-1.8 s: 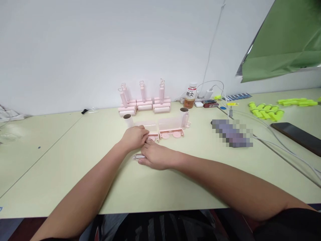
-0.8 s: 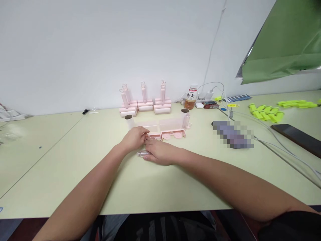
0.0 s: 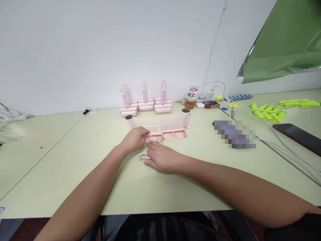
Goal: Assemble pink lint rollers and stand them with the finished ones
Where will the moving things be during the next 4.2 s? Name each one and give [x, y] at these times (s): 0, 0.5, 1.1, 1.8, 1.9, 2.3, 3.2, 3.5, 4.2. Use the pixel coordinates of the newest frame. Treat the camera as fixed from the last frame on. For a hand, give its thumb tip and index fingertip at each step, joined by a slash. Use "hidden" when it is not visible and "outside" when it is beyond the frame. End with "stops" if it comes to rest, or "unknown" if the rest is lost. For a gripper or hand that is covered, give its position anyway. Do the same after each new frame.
clear pink handle tube: [144, 158] [144, 152] [151, 138] [142, 138] [131, 127] [130, 126] [132, 125] stops
pink heart-loop handle cap: hidden hidden [163, 147] [162, 162] [161, 164] [157, 163] [157, 161] [158, 154] [135, 136]
left hand: [146, 136]/[150, 135] [147, 132]/[151, 134] [145, 126]/[142, 132] [140, 125]/[143, 135] [133, 120]/[133, 127] [133, 129]/[126, 133] [134, 134]/[130, 136] [153, 143]/[149, 145] [134, 143]/[132, 142]
right hand: [144, 163]/[148, 155] [143, 157]/[144, 149] [153, 144]/[160, 152] [156, 170]/[163, 172] [156, 172]/[161, 173] [156, 169]/[161, 172] [156, 166]/[166, 168] [157, 158]/[167, 160] [157, 159]/[157, 160]

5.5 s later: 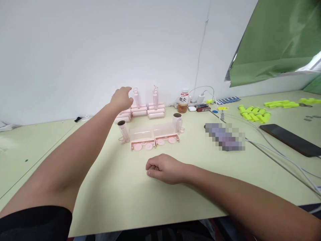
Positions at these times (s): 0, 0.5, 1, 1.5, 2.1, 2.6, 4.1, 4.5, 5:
pink roller frame: hidden hidden [154, 111] [162, 125] [121, 131] [127, 136] [131, 138] stops
clear handle with heart loop: hidden hidden [151, 100] [134, 115] [96, 138] [103, 139] [107, 138] stops
translucent roller cover: hidden hidden hidden [175, 126] [166, 124] [169, 151] [165, 137] stops
white adhesive roll: hidden hidden hidden [172, 125] [132, 134] [138, 138] [141, 140] stops
left hand: [130, 101]/[130, 89] [153, 99]/[157, 87] [149, 97]/[152, 97] [122, 110]/[118, 102] [123, 135]/[129, 135] [130, 137]/[132, 137] stops
right hand: [149, 174]/[149, 175] [148, 176]/[149, 175] [148, 169]/[146, 168] [160, 136]/[162, 130] [167, 137]/[167, 121] [176, 156]/[169, 147] [170, 140]/[165, 131] [180, 128]/[181, 127] [175, 128]/[179, 123]

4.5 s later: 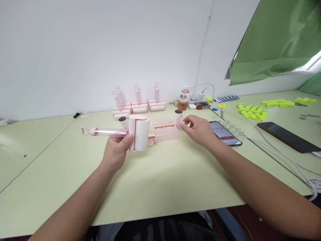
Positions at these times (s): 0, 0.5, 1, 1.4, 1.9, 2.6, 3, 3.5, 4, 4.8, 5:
pink roller frame: [151, 139] [151, 139] [151, 139] [151, 139] [151, 139] [140, 139] [140, 136] [141, 131] stops
pink roller frame: [132, 133] [132, 133] [132, 133] [124, 130] [101, 120] [103, 122] [102, 121] [101, 121] [98, 120] stops
clear handle with heart loop: [108, 132] [108, 133] [108, 132] [98, 131] [74, 128] [73, 129] [72, 129] [71, 129] [68, 129] stops
white adhesive roll: [142, 135] [142, 136] [142, 135] [135, 131] [114, 119] [116, 121] [115, 120] [113, 120] stops
left hand: [133, 134]/[136, 132] [133, 134]/[136, 133] [132, 133]/[135, 132] [125, 130]/[127, 130] [100, 120]/[106, 120] [103, 121]/[110, 119] [104, 121]/[109, 120] [101, 121]/[108, 121] [98, 120]/[105, 119] stops
right hand: [180, 125]/[181, 124] [175, 125]/[179, 120] [176, 125]/[177, 126] [174, 123]/[175, 124] [181, 120]/[185, 111] [132, 166]/[136, 145] [126, 160]/[132, 140] [127, 151]/[135, 134] [111, 170]/[116, 152] [109, 156]/[118, 140] [108, 154]/[119, 140]

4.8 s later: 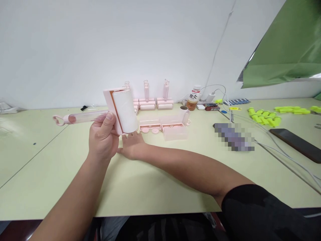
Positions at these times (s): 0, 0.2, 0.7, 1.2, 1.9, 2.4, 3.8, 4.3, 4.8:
pink roller frame: [112, 112] [112, 112] [143, 126] [155, 136] [154, 135] [154, 134] hidden [193, 163] [193, 163]
clear handle with heart loop: [84, 118] [84, 118] [117, 123] [133, 128] [146, 157] [150, 152] [171, 155] stops
white adhesive roll: [125, 111] [125, 112] [152, 130] [164, 140] [166, 141] [167, 135] [177, 138] [167, 137] [165, 140]
pink end disc: hidden hidden hidden hidden hidden [160, 130] [171, 133] [158, 133] [152, 135]
left hand: [112, 112]/[117, 113] [112, 112]/[117, 114] [145, 127]/[146, 129] [152, 134]/[154, 134] [160, 144]/[158, 136] [155, 141]/[151, 135] unknown
right hand: [115, 149]/[124, 135] [115, 148]/[126, 135] [145, 146]/[145, 135] [160, 143]/[155, 133] [160, 149]/[160, 139] [161, 145]/[161, 132] [172, 147]/[169, 133] [162, 143]/[160, 136] [161, 147]/[158, 140]

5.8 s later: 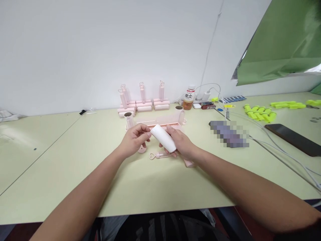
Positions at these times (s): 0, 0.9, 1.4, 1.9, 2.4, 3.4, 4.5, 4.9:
pink roller frame: [188, 161] [188, 161] [188, 161] [188, 161] [188, 161] [184, 156] [171, 145] [172, 149]
clear handle with heart loop: [165, 155] [165, 155] [165, 155] [165, 155] [165, 155] [164, 156] [160, 144] [161, 150]
white adhesive roll: [164, 139] [153, 129] [154, 128] [149, 123] [136, 128] [126, 127] stops
pink end disc: hidden [166, 135] [166, 134] [166, 138] [162, 142] [153, 150] stops
left hand: [154, 135]/[151, 133] [148, 128]/[145, 130] [148, 128]/[145, 129] [143, 125]/[141, 125] [135, 126]/[131, 124] [147, 140]/[145, 138] [168, 149]/[166, 152] [172, 158]/[160, 154]
right hand: [164, 126]/[158, 137] [165, 132]/[158, 129] [165, 133]/[160, 127] [164, 136]/[163, 128] [156, 144]/[149, 143] [172, 139]/[177, 144] [170, 142]/[173, 143] [171, 148]/[167, 148]

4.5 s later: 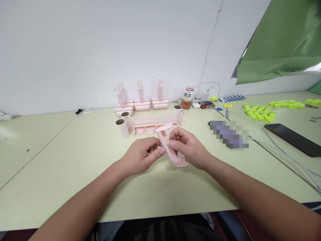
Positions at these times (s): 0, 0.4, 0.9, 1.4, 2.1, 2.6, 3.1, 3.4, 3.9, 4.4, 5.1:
pink roller frame: [169, 147] [169, 152] [166, 151] [147, 135] [148, 141] [150, 147] stops
clear handle with heart loop: [157, 147] [158, 153] [151, 153] [135, 138] [136, 141] [139, 144] [151, 153] [135, 138] stops
translucent roller cover: [168, 134] [168, 134] [168, 134] [168, 134] [168, 134] [168, 134] [168, 134] [169, 134] [161, 137] [145, 137] [146, 136]
left hand: [166, 150]/[164, 153] [170, 160]/[158, 155] [157, 161]/[151, 158] [135, 143]/[130, 143] [137, 147]/[129, 146] [140, 152]/[133, 149] [149, 157]/[145, 157] [138, 142]/[132, 142] [135, 148]/[134, 145] [133, 147]/[132, 145] [134, 145]/[132, 144]
right hand: [168, 144]/[172, 144] [169, 151]/[165, 150] [163, 152]/[165, 151] [166, 143]/[165, 142] [163, 152]/[161, 152] [163, 152]/[161, 153] [170, 142]/[169, 138] [176, 137]/[174, 130] [167, 143]/[165, 134] [152, 142]/[150, 141] [150, 166]/[151, 163]

